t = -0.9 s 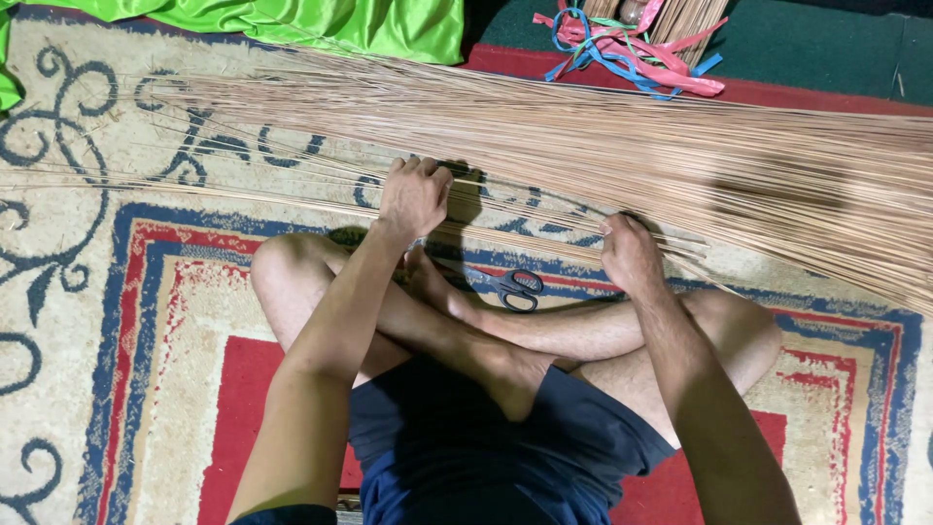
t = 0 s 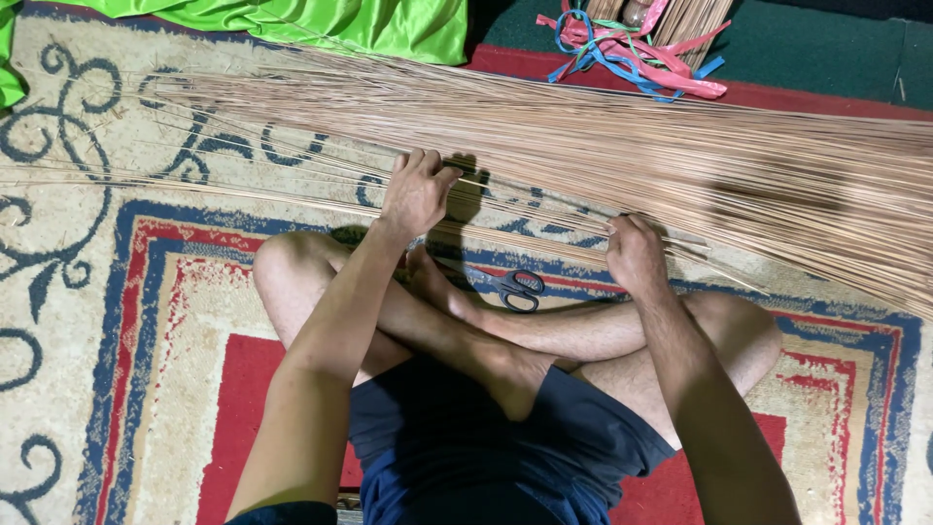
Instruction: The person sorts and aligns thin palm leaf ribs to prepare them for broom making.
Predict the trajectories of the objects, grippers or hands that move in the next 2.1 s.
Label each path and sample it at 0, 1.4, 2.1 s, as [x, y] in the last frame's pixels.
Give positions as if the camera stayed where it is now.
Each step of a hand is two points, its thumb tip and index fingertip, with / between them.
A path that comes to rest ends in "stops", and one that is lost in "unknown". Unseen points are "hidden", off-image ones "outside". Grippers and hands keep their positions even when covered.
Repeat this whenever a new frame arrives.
left hand: [454, 182]/[455, 179] [438, 191]/[435, 186] [433, 191]/[430, 187]

